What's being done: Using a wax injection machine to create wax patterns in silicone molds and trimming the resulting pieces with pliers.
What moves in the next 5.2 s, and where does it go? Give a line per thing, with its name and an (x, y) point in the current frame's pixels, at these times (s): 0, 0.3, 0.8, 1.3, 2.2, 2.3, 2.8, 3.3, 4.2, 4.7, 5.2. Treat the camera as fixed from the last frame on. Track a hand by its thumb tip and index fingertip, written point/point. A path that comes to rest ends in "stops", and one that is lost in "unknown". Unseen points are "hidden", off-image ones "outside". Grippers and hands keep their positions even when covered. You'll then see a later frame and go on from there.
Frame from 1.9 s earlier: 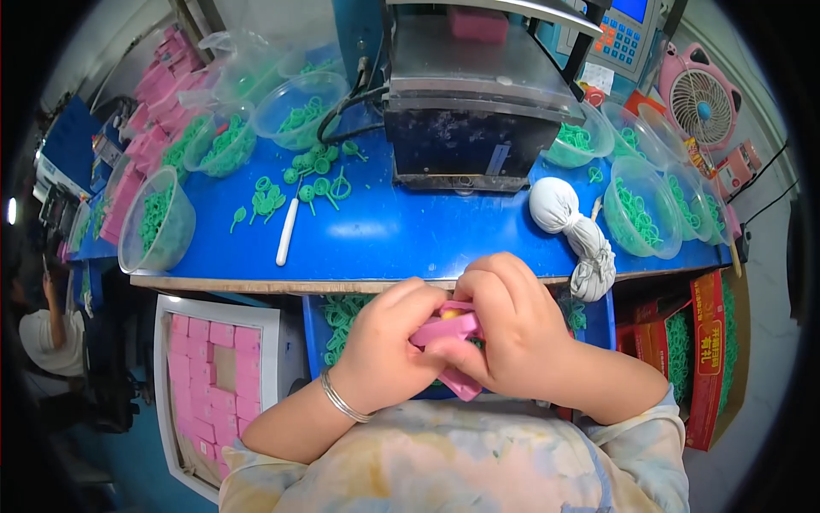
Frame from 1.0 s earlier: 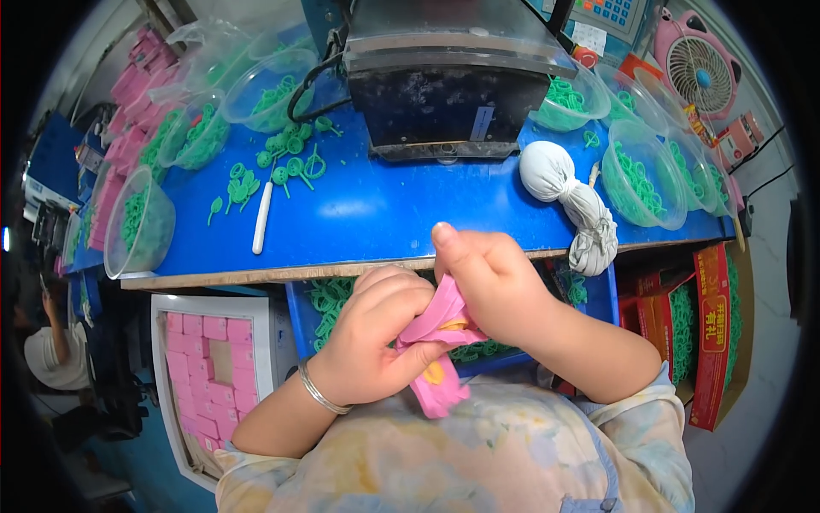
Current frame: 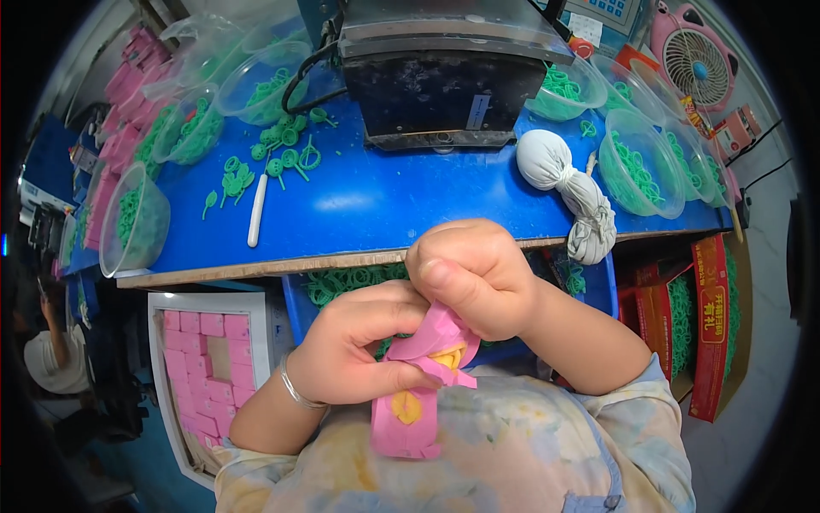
pink silicone mold: (420, 378) (420, 337) (419, 327) (433, 337) (428, 335) (425, 335) (436, 319) (435, 302) (427, 300) (422, 306) (418, 296)
left hand: (431, 385)/(445, 336) (430, 343)/(428, 297) (407, 306)/(386, 257) (386, 267)/(396, 272) (421, 327)/(420, 290) (420, 332)/(424, 294) (421, 359)/(430, 352) (428, 311)/(419, 269) (426, 305)/(438, 259) (447, 374)/(432, 247) (429, 348)/(445, 264)
right hand: (421, 275)/(449, 301) (446, 280)/(440, 260) (417, 331)/(409, 293) (432, 340)/(422, 300) (433, 339)/(432, 312) (433, 344)/(428, 316) (443, 303)/(437, 263) (441, 302)/(444, 278) (435, 312)/(423, 287) (441, 333)/(456, 290) (431, 317)/(426, 263)

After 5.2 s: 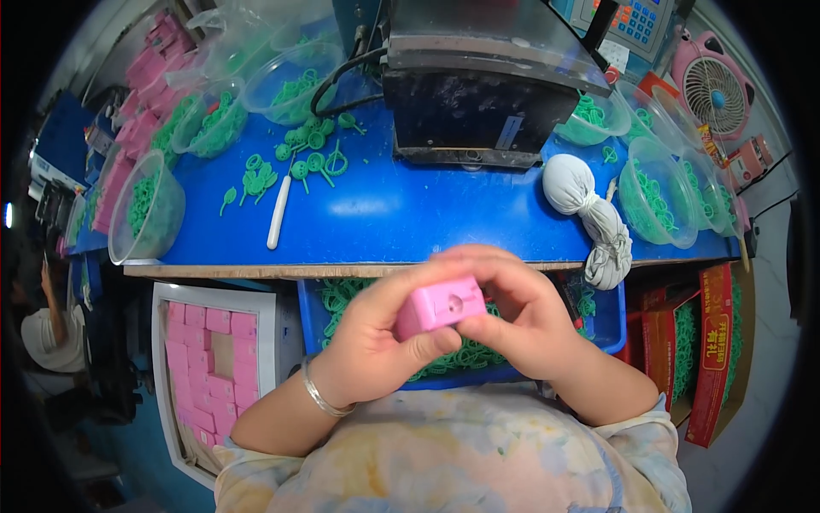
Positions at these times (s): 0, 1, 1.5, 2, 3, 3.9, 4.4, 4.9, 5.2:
pink silicone mold: (442, 308) (451, 243) (486, 252) (512, 313) (466, 341) (483, 349) (481, 324) (478, 284) (537, 105)
pink silicone mold: hidden (499, 254) (450, 225) (411, 203) stops
clear plastic plate: (492, 28) (473, 292) (495, 273) (485, 299) (426, 310) (424, 313) (472, 289) (472, 295) (506, 246)
left hand: (452, 360)/(470, 278) (482, 336)/(461, 153) (510, 339)/(502, 164) (487, 343)/(515, 351) (482, 366)/(453, 320) (482, 378)/(497, 308) (449, 368)/(465, 327) (453, 339)/(466, 293) (397, 228)/(366, 174)
right hand: (453, 329)/(450, 275) (527, 356)/(464, 303) (521, 366)/(481, 298) (488, 381)/(461, 360) (469, 401)/(431, 366) (461, 401)/(435, 387) (490, 381)/(457, 333) (491, 382)/(461, 346) (616, 347)/(537, 253)

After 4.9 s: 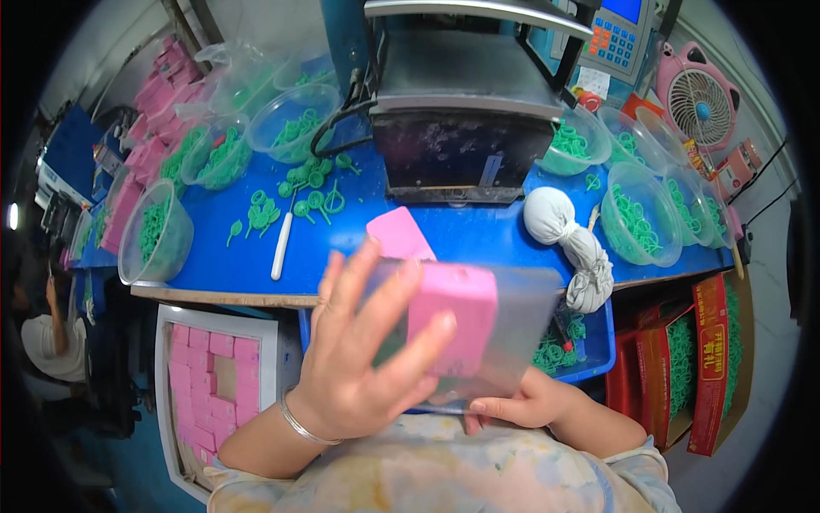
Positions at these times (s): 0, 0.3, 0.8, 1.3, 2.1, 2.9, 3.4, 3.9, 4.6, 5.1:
pink silicone mold: (454, 318) (498, 160) (461, 49) (454, 40) hidden hidden hidden hidden hidden hidden
pink silicone mold: (400, 236) (405, 243) (411, 252) (413, 252) (412, 253) (199, 370) (192, 357) (192, 357) hidden hidden
pink silicone mold with keyhole slot: hidden hidden hidden hidden hidden hidden hidden (213, 381) (403, 375) (363, 348)
clear plastic plate: (459, 327) (481, 283) (480, 142) (466, 88) stops
pink mold insert with yellow plug: hidden hidden hidden hidden hidden hidden hidden hidden (435, 355) (533, 322)
left hand: (437, 366)/(444, 326) (387, 267)/(359, 218) (427, 279)/(397, 221) (429, 287)/(403, 215) (422, 284)/(393, 206) (218, 370)/(188, 363) (218, 392)/(222, 381) (220, 394)/(205, 374) (447, 406)/(430, 354) (329, 341)/(330, 328)
right hand: (477, 407)/(449, 374) (585, 370)/(511, 288) (604, 158)/(533, 131) (560, 114)/(515, 147) (547, 112)/(523, 161) (565, 86)/(570, 129) (570, 86)/(571, 127) (539, 235)/(527, 256) (421, 371)/(422, 351) (552, 273)/(538, 340)

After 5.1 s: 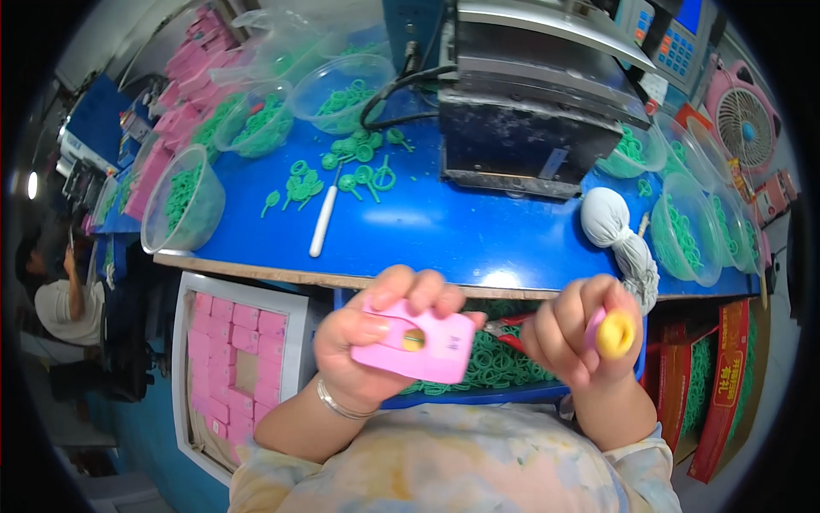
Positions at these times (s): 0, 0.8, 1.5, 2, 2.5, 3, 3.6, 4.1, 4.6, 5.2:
pink silicone mold with keyhole slot: (414, 340) (455, 373) (491, 341) (477, 341) (482, 371) (435, 349) (430, 343) (405, 370) (447, 378) (449, 384)
pink mold insert with yellow plug: (611, 333) (517, 265) (530, 252) stops
green wax ring pattern: hidden hidden hidden hidden (455, 356) (442, 341) (467, 333) (486, 327) (457, 341) (460, 347)
left hand: (378, 330)/(378, 314) (452, 392)/(461, 346) (498, 463)/(464, 295) (467, 359)/(460, 283) (510, 432)/(490, 298) (362, 270)/(442, 264) (352, 278)/(423, 267) (424, 364)/(401, 336) (441, 351)/(460, 321) (452, 361)/(467, 327)
right hand: (619, 280)/(596, 348) (520, 280)/(525, 260) (481, 350)/(496, 356) (503, 362)/(483, 334) (564, 343)/(478, 320) (471, 344)/(460, 315) (451, 366)/(454, 335) (474, 346)/(478, 310) (488, 356)/(496, 335) (483, 363)/(500, 345)

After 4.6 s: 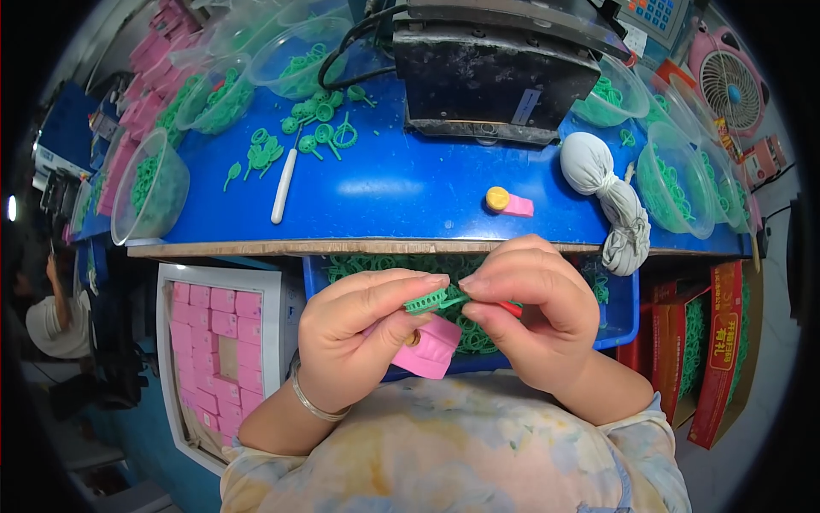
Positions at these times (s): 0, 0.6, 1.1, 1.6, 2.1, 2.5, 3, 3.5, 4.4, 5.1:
pink silicone mold with keyhole slot: (424, 344) (427, 350) (422, 357) (426, 345) (428, 355) (430, 361) (431, 365) (445, 336) (438, 313) (447, 328)
pink mold insert with yellow plug: (507, 201) (507, 201) (507, 201) (507, 201) (507, 201) (507, 201) (507, 201) (507, 201) (506, 237) (447, 319)
green wax ring pattern: (432, 301) (435, 307) (418, 303) (413, 311) (417, 296) (436, 280) (443, 273) (718, 103) hidden hidden
left hand: (416, 314)/(434, 278) (428, 325)/(442, 285) (428, 321)/(429, 282) (434, 313)/(426, 298) (441, 316)/(440, 281) (430, 296)/(444, 270) (402, 268)/(438, 266) (440, 352)/(463, 326) (418, 307)/(422, 279) (432, 314)/(455, 280)
right hand: (468, 316)/(475, 290) (463, 324)/(479, 300) (467, 312)/(468, 289) (450, 321)/(460, 300) (469, 292)/(481, 289) (459, 296)/(467, 298) (466, 307)/(471, 304) (731, 114)/(730, 122) (519, 239)/(512, 220) (468, 332)/(468, 310)

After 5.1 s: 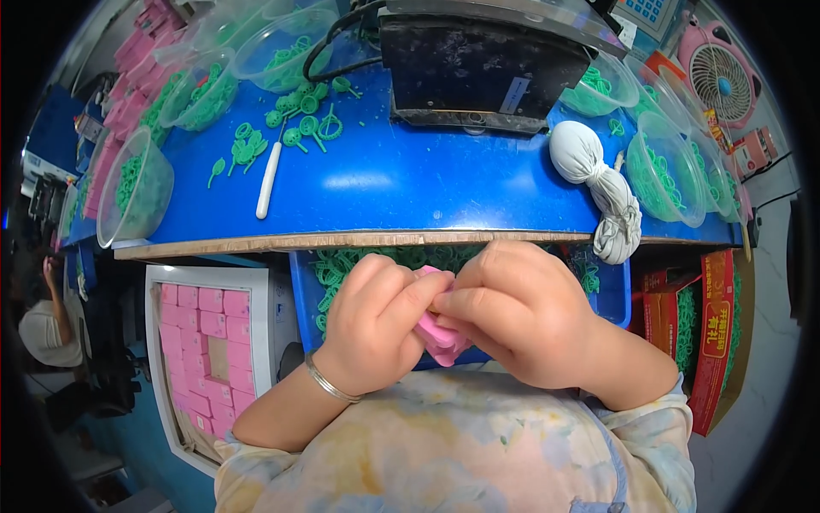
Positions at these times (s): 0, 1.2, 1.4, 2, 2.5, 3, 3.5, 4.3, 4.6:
pink silicone mold with keyhole slot: (438, 321) (458, 346) (459, 332) (473, 363) (459, 359) (462, 347) (462, 339) (451, 317) (446, 321)
pink mold insert with yellow plug: (438, 312) (458, 313) (470, 301) (491, 343) (480, 335) hidden hidden (448, 306) hidden
left hand: (422, 307)/(444, 272) (441, 323)/(455, 285) (446, 330)/(453, 292) (468, 368)/(467, 339) (456, 351)/(463, 300) (471, 342)/(463, 293) (454, 344)/(444, 298) (444, 304)/(438, 258) (458, 313)/(451, 262)
right hand: (460, 325)/(460, 302) (469, 331)/(481, 305) (447, 350)/(482, 296) (472, 266)/(475, 323) (468, 278)/(482, 307) (452, 247)/(472, 287) (447, 322)/(472, 295) (455, 327)/(445, 300) (447, 335)/(467, 316)

